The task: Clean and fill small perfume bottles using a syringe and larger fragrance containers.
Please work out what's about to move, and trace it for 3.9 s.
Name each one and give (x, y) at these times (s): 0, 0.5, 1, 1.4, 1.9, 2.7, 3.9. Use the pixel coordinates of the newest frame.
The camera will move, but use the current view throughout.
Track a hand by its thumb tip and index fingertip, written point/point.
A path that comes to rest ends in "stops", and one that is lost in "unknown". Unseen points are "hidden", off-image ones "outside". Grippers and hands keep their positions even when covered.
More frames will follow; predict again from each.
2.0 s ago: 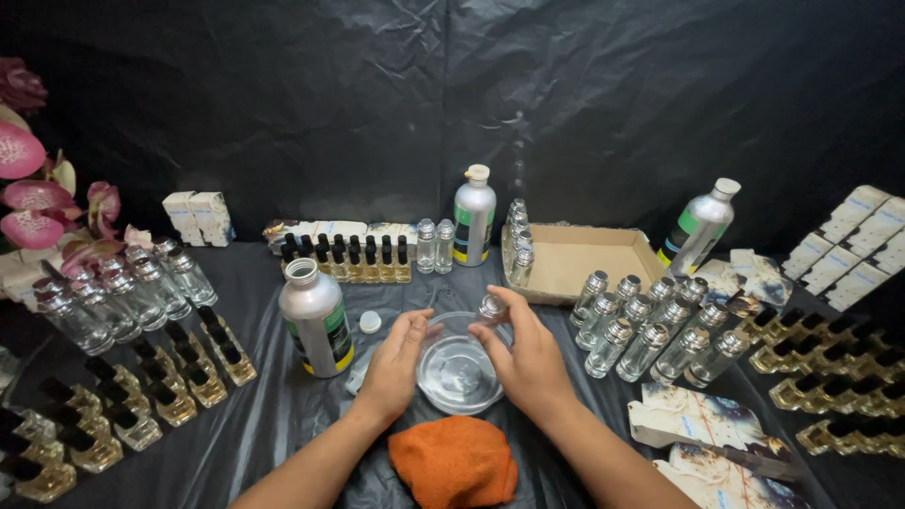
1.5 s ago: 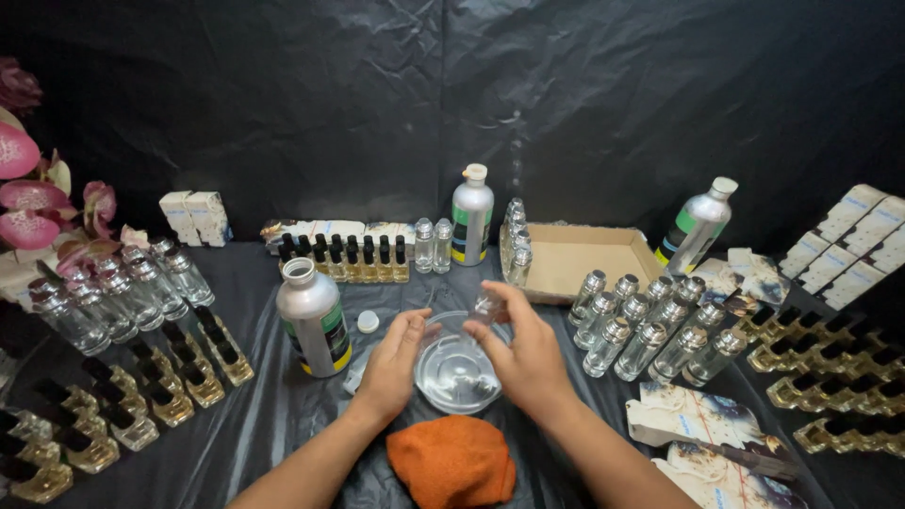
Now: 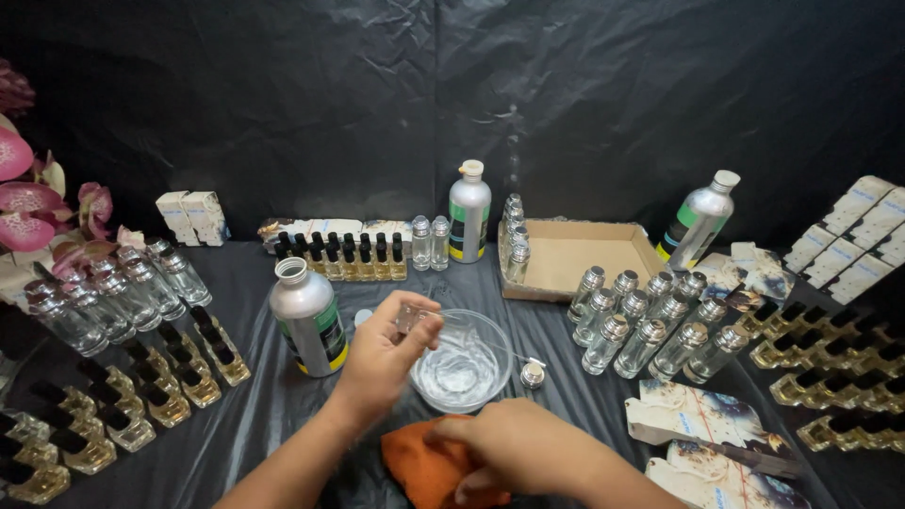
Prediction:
clear glass perfume bottle: (427, 324) (423, 332) (419, 320) (443, 332) (448, 342) (449, 343) (435, 337)
orange cloth: (424, 461) (422, 462) (493, 398) (489, 335) (488, 341) (485, 344) (473, 344)
left hand: (438, 320)/(439, 314) (450, 334)/(436, 332) (425, 314)/(419, 311) (438, 331)/(440, 322) (450, 355)/(450, 336) (455, 356)/(457, 335) (436, 323)/(436, 335)
right hand: (464, 501)/(436, 441) (459, 482)/(457, 463) (511, 397)/(518, 381) (507, 331)/(512, 306) (502, 290)/(484, 324) (501, 292)/(483, 327) (464, 339)/(469, 313)

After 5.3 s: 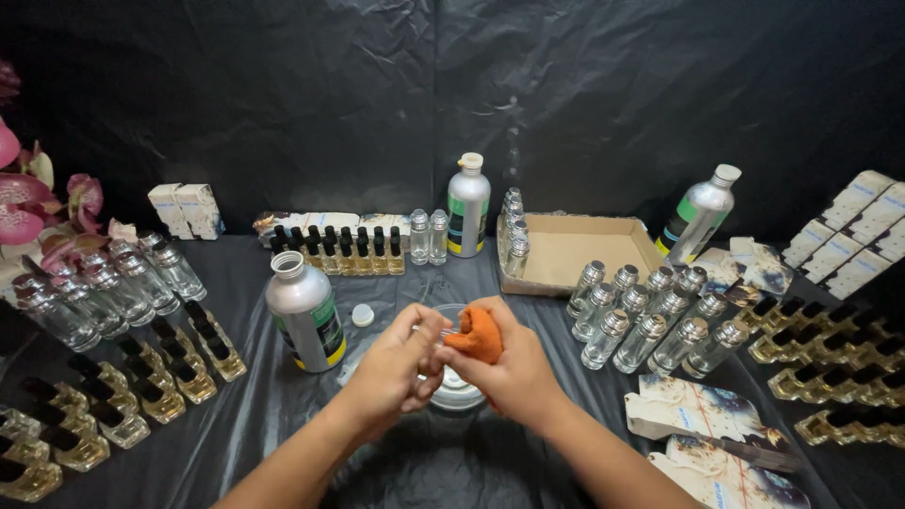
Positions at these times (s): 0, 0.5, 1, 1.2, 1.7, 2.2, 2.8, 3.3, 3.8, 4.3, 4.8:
clear glass perfume bottle: (441, 335) (440, 327) (446, 333) (443, 327) (442, 336) (439, 340) (445, 336) (445, 340) (447, 337) (442, 337) (419, 318)
left hand: (440, 317)/(445, 331) (441, 334)/(453, 327) (438, 317)/(445, 330) (447, 331)/(448, 329) (443, 318)/(443, 334) (427, 310)/(445, 331) (437, 313)/(449, 333) (449, 325)/(435, 347) (443, 317)/(441, 337) (456, 350)/(453, 337) (435, 324)/(422, 316)
right hand: (442, 356)/(465, 328) (450, 349)/(468, 323) (446, 358)/(470, 321) (463, 333)/(472, 316) (463, 340)/(465, 319) (446, 349)/(466, 325) (452, 349)/(476, 320) (452, 351)/(468, 326) (458, 337)/(474, 316) (477, 311)/(476, 312) (492, 322)/(506, 289)

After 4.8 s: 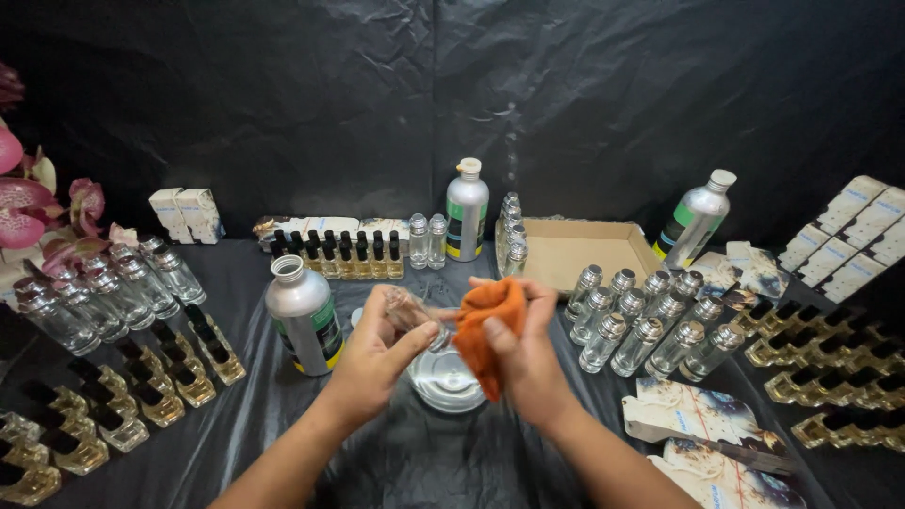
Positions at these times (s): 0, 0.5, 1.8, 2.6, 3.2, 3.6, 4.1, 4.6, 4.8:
clear glass perfume bottle: (417, 320) (424, 333) (437, 329) (436, 335) (442, 342) (438, 336) (444, 331) (449, 343) (442, 334)
orange cloth: (486, 328) (464, 349) (480, 337) (477, 341) (473, 348) (476, 343) (484, 338) stops
left hand: (433, 325)/(420, 317) (440, 330)/(438, 345) (439, 330)/(452, 324) (442, 326)/(447, 335) (433, 320)/(451, 338) (440, 323)/(441, 339) (441, 322)/(450, 323) (444, 327)/(445, 345) (440, 323)/(445, 333)
right hand: (489, 323)/(503, 291) (442, 380)/(453, 321) (451, 349)/(462, 312) (458, 349)/(463, 322) (446, 369)/(465, 326) (458, 357)/(467, 324) (462, 332)/(469, 313) (456, 360)/(475, 322) (457, 337)/(468, 314)

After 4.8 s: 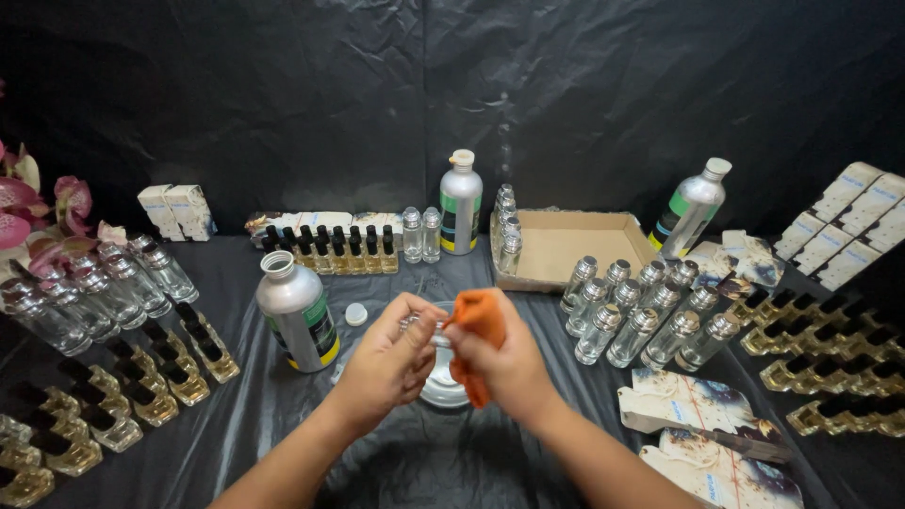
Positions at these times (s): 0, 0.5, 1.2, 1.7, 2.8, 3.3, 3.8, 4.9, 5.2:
clear glass perfume bottle: (434, 329) (433, 330) (443, 353) (433, 336) (395, 298) (408, 319) (390, 323) (401, 323) (403, 322)
orange cloth: (477, 332) (476, 335) (483, 331) (477, 329) (411, 450) (405, 463) (435, 452) stops
spray pump with dip tube: hidden hidden hidden hidden (527, 352) (527, 352) hidden (516, 292) (504, 299)
left hand: (432, 318)/(438, 328) (433, 328)/(443, 329) (455, 355)/(455, 334) (441, 340)/(441, 321) (377, 292)/(384, 288) (400, 309)/(407, 299) (376, 294)/(400, 308) (430, 329)/(415, 300) (429, 332)/(416, 301)
right hand: (449, 332)/(461, 309) (455, 324)/(463, 321) (475, 312)/(470, 302) (482, 308)/(472, 294) (429, 486)/(404, 424) (419, 483)/(400, 459) (497, 357)/(503, 368) (516, 303)/(505, 284) (507, 308)/(495, 287)

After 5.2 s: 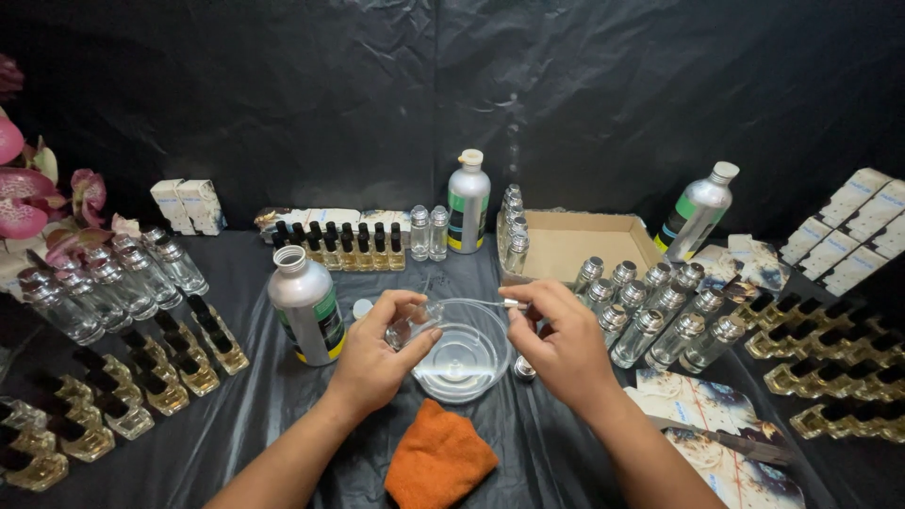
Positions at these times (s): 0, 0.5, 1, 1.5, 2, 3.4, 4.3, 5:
clear glass perfume bottle: (409, 324) (434, 338) (436, 340) (436, 345) (438, 347) (429, 339) (457, 336) (547, 192)
spray pump with dip tube: (512, 303) (469, 330) (463, 333) (464, 338) (482, 341) (465, 323) hidden hidden
silver bottle cap: (523, 369) hidden hidden hidden hidden (515, 305) (496, 308) (558, 171)
left hand: (435, 334)/(423, 303) (453, 355)/(449, 317) (439, 332)/(442, 342) (441, 337)/(441, 350) (460, 367)/(457, 335) (446, 348)/(441, 322) (460, 366)/(455, 321) (448, 332)/(445, 301)
right hand: (514, 312)/(503, 290) (471, 343)/(460, 313) (471, 347)/(461, 329) (468, 350)/(459, 328) (491, 317)/(495, 371) (518, 316)/(511, 298) (491, 321)/(486, 302) (556, 186)/(553, 182)

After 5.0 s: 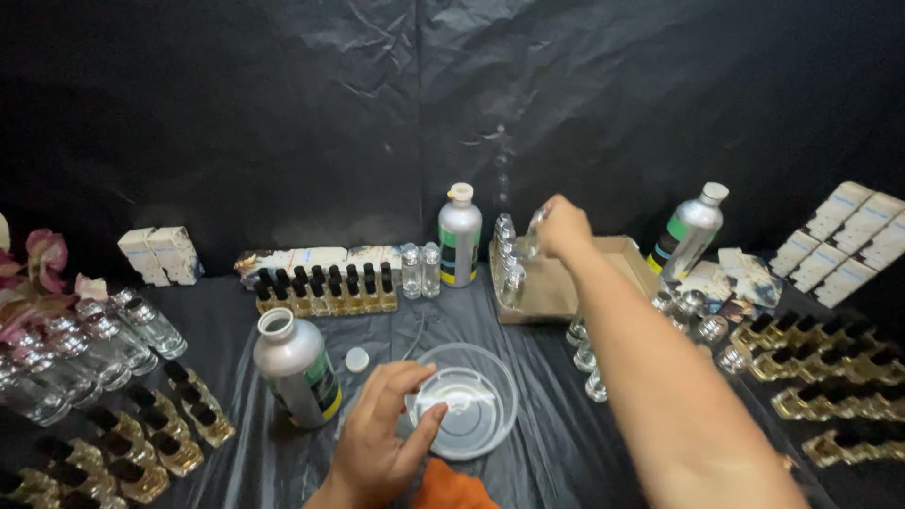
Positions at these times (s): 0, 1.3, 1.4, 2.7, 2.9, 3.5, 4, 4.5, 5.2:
clear glass perfume bottle: (534, 238) (528, 245) (528, 245) (520, 251) stops
silver bottle cap: (544, 213) (528, 226) (527, 226) (521, 237) stops
clear glass perfume bottle: hidden hidden hidden (552, 396) (447, 403) (419, 395) (422, 397) (445, 419) (438, 419)
silver bottle cap: hidden hidden hidden (586, 367) (498, 378) (552, 379) (528, 427) hidden hidden
left hand: (438, 408)/(433, 372) (442, 410)/(439, 379) (442, 409)/(439, 380) (440, 409)/(444, 380) (436, 405)/(447, 369) (430, 382)/(434, 362) (431, 391)/(433, 372) (453, 429)/(454, 386) (443, 410)/(452, 393)
right hand: (542, 226)/(539, 221) (526, 233)/(528, 228) (525, 233)/(529, 227) (553, 385)/(573, 363) (474, 386)/(491, 373) (522, 369)/(540, 370) (508, 463)/(525, 413) (489, 386)/(497, 427) (481, 404)/(477, 397)

